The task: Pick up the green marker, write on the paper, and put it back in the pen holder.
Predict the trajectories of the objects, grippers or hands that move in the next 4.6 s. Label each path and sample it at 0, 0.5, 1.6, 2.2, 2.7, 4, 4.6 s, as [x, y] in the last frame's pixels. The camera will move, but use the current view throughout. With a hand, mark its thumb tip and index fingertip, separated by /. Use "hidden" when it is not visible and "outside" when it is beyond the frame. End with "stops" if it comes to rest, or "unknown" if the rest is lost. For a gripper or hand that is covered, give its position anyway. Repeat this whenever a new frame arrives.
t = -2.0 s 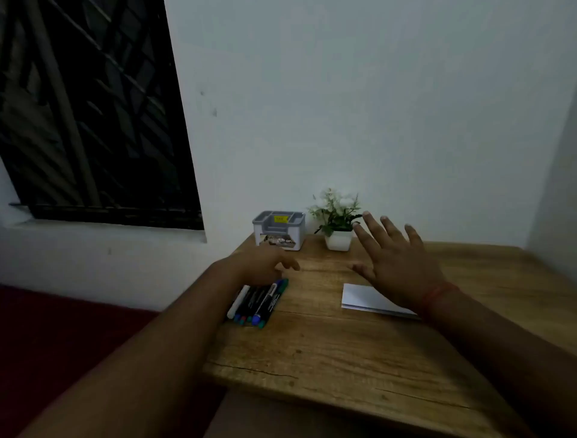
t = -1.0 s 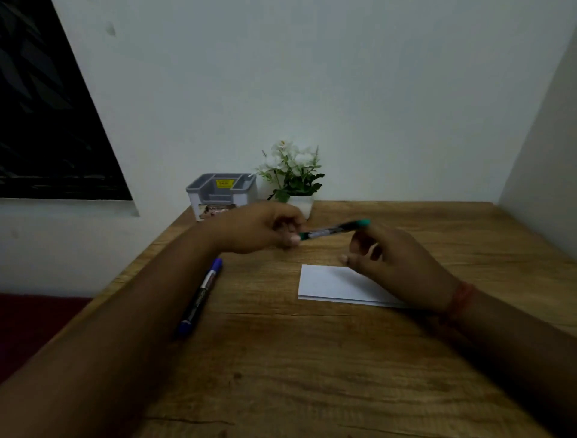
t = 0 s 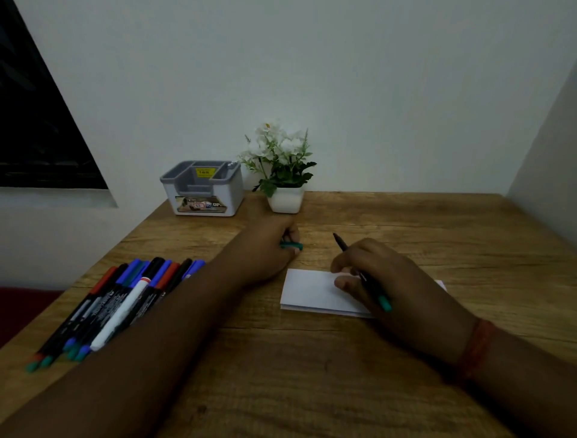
green marker: [364, 275] [377, 277] [386, 292] [378, 290] [379, 289] [385, 285] [388, 278]
green marker cap: [291, 245] [300, 254] hidden hidden hidden hidden hidden
white paper pad: [356, 294] [367, 304] [372, 301] stops
left hand: [298, 249]/[298, 241] [303, 257]/[300, 246] [330, 303]/[331, 240] stops
right hand: [337, 281]/[327, 269] [363, 312]/[346, 283] [340, 314]/[336, 304] [333, 310]/[336, 307] [335, 309]/[338, 307] [340, 306]/[343, 305] [344, 296]/[349, 296]

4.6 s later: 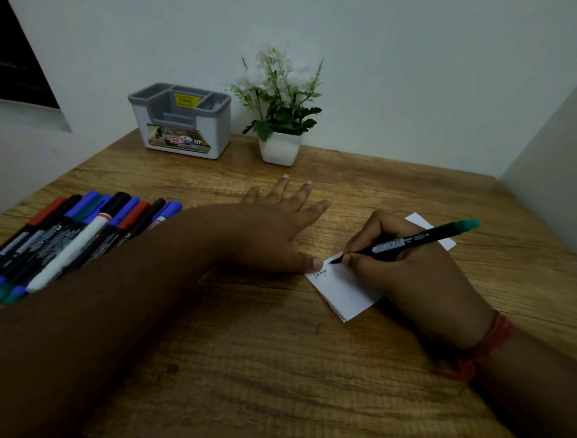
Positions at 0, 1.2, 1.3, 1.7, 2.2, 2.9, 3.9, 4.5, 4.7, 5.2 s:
green marker: [404, 243] [398, 197] [397, 194] [399, 191] [391, 193] [389, 174] [226, 82] [214, 88] stops
green marker cap: hidden [303, 218] [306, 207] [318, 201] [325, 203] [343, 190] hidden [213, 69] stops
blue marker: [160, 219] [160, 219] [160, 219] [160, 219] [160, 219] [160, 219] [160, 219] [160, 219] [160, 219] [145, 249]
left hand: [320, 264]/[329, 198] [305, 214]/[308, 213] [306, 205]/[313, 203] [320, 201]/[325, 198] [327, 203]/[333, 199] [345, 184]/[346, 176] [170, 121]/[145, 58] [181, 137]/[161, 80] [183, 162]/[191, 124] [171, 209]/[195, 209]
right hand: [346, 258]/[352, 258] [369, 203]/[367, 189] [370, 202]/[368, 189] [371, 197]/[373, 185] [367, 200]/[374, 187] [354, 180]/[354, 180] [232, 31]/[231, 40] [213, 42]/[204, 26] [189, 21]/outside [317, 191]/[312, 158]

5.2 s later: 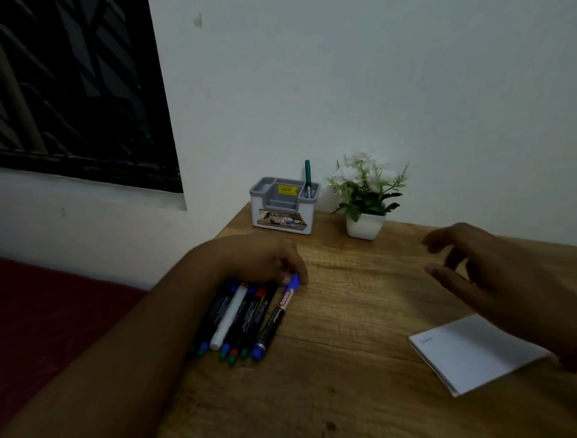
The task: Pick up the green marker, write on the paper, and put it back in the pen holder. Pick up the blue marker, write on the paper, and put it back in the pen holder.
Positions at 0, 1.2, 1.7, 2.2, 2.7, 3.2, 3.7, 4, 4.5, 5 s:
blue marker: [276, 316] [507, 289] [493, 296] [552, 294] outside [526, 328] [528, 320] [531, 320] [527, 323] [527, 318]
blue marker cap: [294, 282] [448, 273] [439, 274] [422, 276] [424, 281] hidden hidden hidden hidden hidden
left hand: [289, 282]/[308, 282] [444, 254]/[458, 279] [432, 254]/[440, 272] [427, 273]/[424, 270] [445, 279]/[426, 241] [457, 295]/[439, 249] [449, 285]/[440, 247] [452, 290]/[445, 249] stops
right hand: [430, 274]/[420, 246] [470, 282]/[471, 280] unknown

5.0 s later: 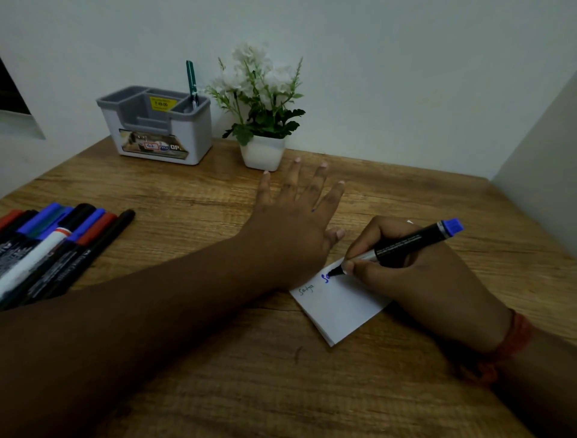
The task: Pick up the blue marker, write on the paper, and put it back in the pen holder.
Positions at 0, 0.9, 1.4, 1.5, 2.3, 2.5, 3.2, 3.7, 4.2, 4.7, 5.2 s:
blue marker: [396, 249] [404, 245] [412, 238] [419, 231] [431, 219] [428, 216] [422, 215] [422, 207] [383, 147] [189, 37] [194, 101]
blue marker cap: hidden hidden hidden hidden [311, 212] [327, 203] [350, 208] [357, 206] [327, 180] [269, 134] [226, 100]
left hand: [341, 225]/[341, 174] [342, 225]/[343, 175] [341, 222]/[344, 174] [342, 225]/[343, 174] [315, 213]/[319, 202] [326, 208]/[335, 191] [352, 213]/[360, 192] [357, 202]/[357, 205] [271, 152]/[263, 88] [146, 127]/[111, 48] [138, 129]/[104, 55]
right hand: [346, 266]/[352, 266] [355, 260]/[360, 263] [362, 251]/[369, 254] [368, 241]/[374, 245] [397, 217]/[393, 200] [405, 211]/[392, 201] [413, 213]/[400, 208] [405, 203]/[402, 204] [376, 126]/[359, 140] [175, 45]/[198, 33] [178, 76]/[189, 65]

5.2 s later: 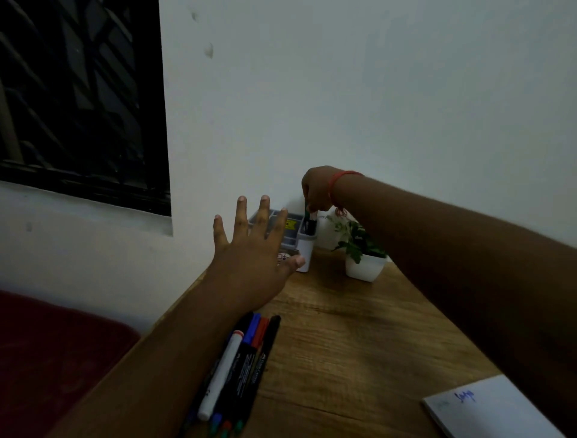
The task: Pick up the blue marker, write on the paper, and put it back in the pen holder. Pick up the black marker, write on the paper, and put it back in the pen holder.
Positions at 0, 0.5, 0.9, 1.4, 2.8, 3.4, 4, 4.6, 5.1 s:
blue marker cap: [345, 228] [312, 204] stops
black marker: [258, 372] [258, 372] [258, 372] [320, 364] outside outside outside [569, 382] [568, 379]
black marker cap: [273, 327] [273, 327] [273, 327] [289, 326] [446, 306] [460, 341] stops
left hand: [301, 254]/[283, 204] [291, 285]/[295, 248] [272, 322]/[292, 321] [286, 328]/[298, 324] [433, 290]/[435, 315] [464, 335]/[446, 312] [467, 344]/[447, 300] stops
right hand: [308, 208]/[312, 199] [317, 175]/[311, 160] [345, 245]/[342, 220] [488, 324]/[474, 288] [547, 335]/[554, 346] [538, 327]/[531, 326] [505, 391]/[508, 387] [497, 392]/[505, 391] [498, 388]/[506, 390]

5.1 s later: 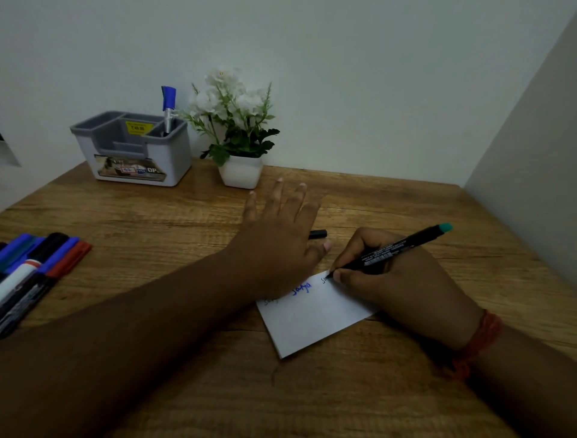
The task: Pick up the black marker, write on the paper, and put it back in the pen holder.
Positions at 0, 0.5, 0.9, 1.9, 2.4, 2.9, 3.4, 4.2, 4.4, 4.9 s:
black marker: [389, 252] [391, 251] [397, 250] [413, 240] [458, 225] [444, 222] [433, 225] [426, 220] [427, 198] [262, 121]
black marker cap: [317, 234] [317, 234] [317, 234] [317, 234] [318, 233] [343, 216] [354, 220] [369, 223] [376, 219] [260, 173]
left hand: [328, 238]/[318, 195] [328, 238]/[317, 196] [328, 238]/[319, 195] [322, 231]/[315, 188] [319, 232]/[318, 228] [332, 214]/[333, 210] [339, 217]/[341, 212] [355, 219]/[360, 218] [355, 210]/[352, 181] [166, 140]/[141, 71]
right hand: [336, 274]/[341, 273] [338, 272]/[343, 272] [341, 273]/[347, 274] [352, 254]/[355, 253] [398, 216]/[396, 202] [397, 214]/[392, 215] [388, 219]/[389, 220] [372, 218]/[387, 221] [401, 186]/[388, 196] [253, 158]/[260, 138]

